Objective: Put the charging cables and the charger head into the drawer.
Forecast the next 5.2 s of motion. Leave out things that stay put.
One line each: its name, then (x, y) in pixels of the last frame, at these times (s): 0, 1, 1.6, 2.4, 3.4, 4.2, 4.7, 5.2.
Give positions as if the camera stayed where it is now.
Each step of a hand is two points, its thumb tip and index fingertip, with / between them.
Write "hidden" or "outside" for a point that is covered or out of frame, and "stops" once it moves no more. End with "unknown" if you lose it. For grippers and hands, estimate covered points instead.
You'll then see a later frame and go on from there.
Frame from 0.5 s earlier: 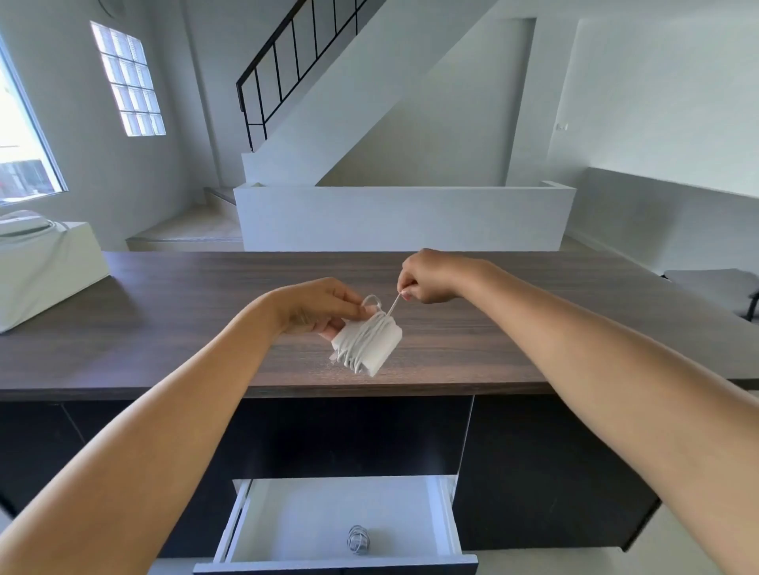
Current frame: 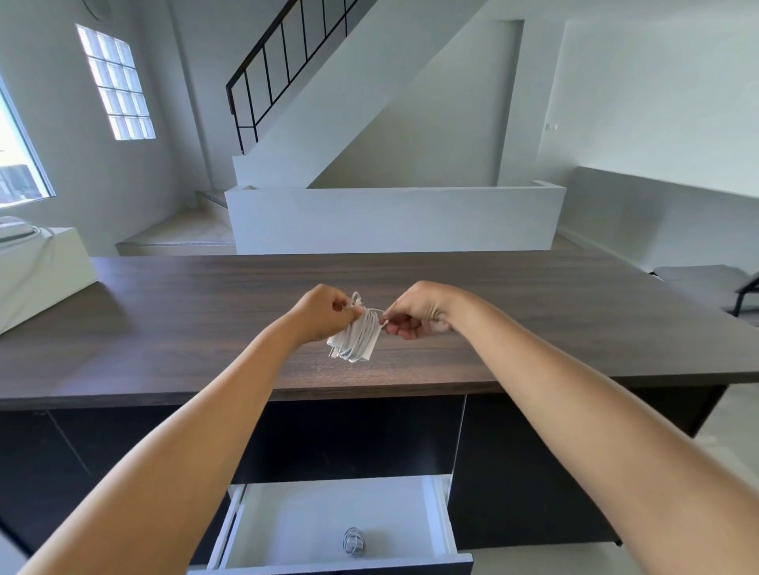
white charger with wrapped cable: (357, 334) (362, 325) (365, 326) (376, 339) (379, 341) (372, 337) (367, 339) (366, 342)
left hand: (362, 307)/(349, 325) (367, 300)/(356, 305) (372, 305)/(357, 306) (368, 319)/(367, 323) (376, 331)/(383, 327) (365, 329)/(370, 326) (365, 329)/(367, 328) (361, 334)/(360, 332)

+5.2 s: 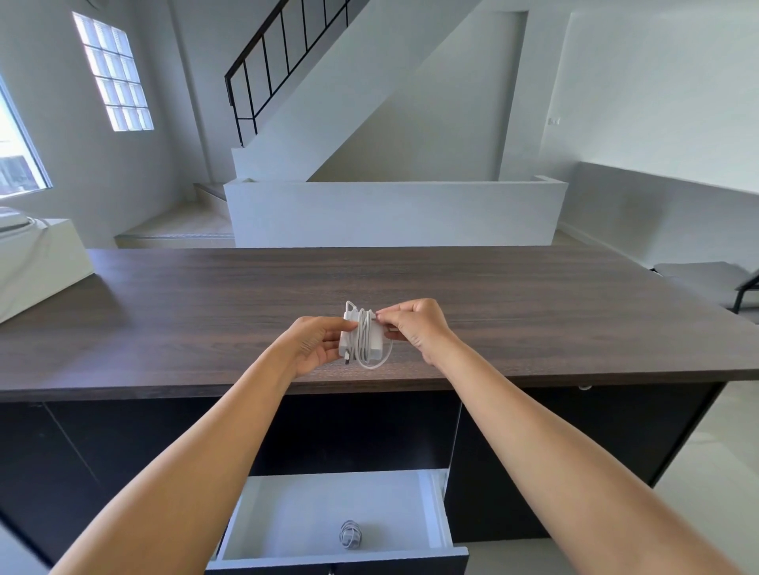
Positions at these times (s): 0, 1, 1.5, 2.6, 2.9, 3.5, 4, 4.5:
white charger with wrapped cable: (363, 337) (374, 493) (379, 520) (397, 534) (394, 531) (394, 531) (394, 531) hidden
white drawer with black front: (338, 522) (338, 522) (338, 522) (338, 522) (338, 522) (338, 521) (336, 484) (337, 477)
left hand: (358, 328)/(357, 326) (367, 484)/(368, 483) (373, 511)/(369, 509) (397, 530)/(392, 532) (376, 520)/(369, 513) (280, 532)/(308, 532) (294, 471)/(320, 494) (299, 449)/(323, 472)
right hand: (376, 316)/(376, 317) (430, 473)/(428, 484) (434, 537)/(435, 530) (429, 538)/(435, 537) (427, 538)/(436, 524) (446, 523)/(441, 533) (443, 477)/(435, 487) (441, 459)/(434, 472)

